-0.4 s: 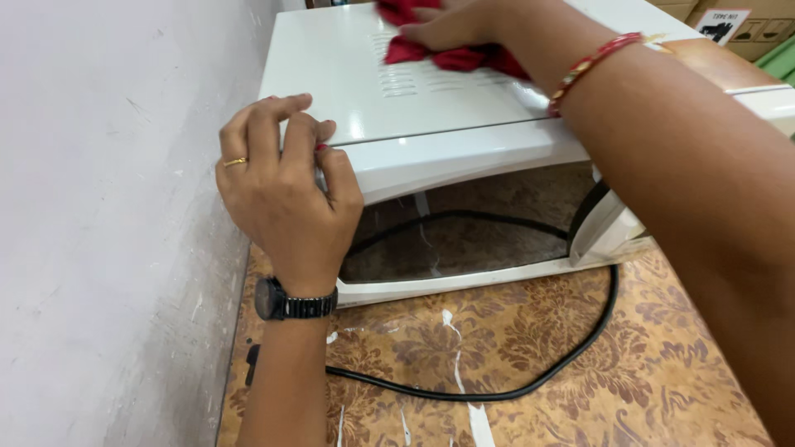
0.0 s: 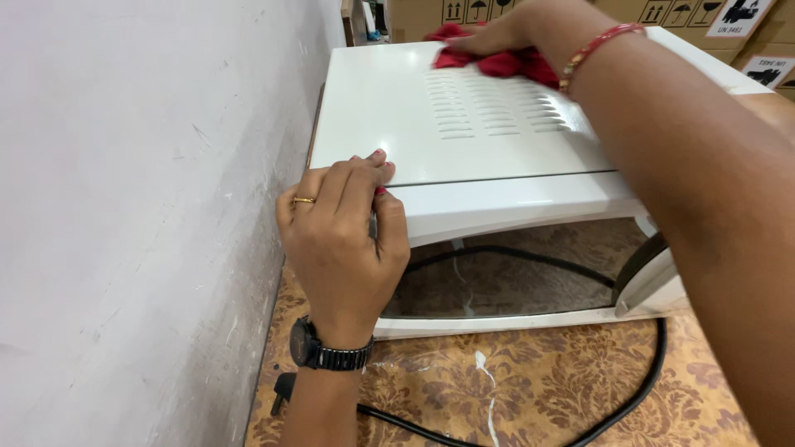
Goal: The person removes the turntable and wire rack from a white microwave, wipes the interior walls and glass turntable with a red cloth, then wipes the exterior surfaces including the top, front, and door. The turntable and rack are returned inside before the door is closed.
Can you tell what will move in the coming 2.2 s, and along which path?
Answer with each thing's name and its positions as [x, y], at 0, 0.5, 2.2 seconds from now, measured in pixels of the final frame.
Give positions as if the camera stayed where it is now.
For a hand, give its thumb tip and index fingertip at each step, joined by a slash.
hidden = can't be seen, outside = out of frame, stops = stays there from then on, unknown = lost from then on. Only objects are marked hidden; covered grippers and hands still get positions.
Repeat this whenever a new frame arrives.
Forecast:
red cloth: [494, 60] [662, 72] [669, 248]
left hand: [376, 189]/[386, 177] [371, 190]/[382, 184] [387, 209]/[383, 188]
right hand: [453, 52]/[501, 47] [634, 42]/[685, 48] [726, 175]/[755, 139]

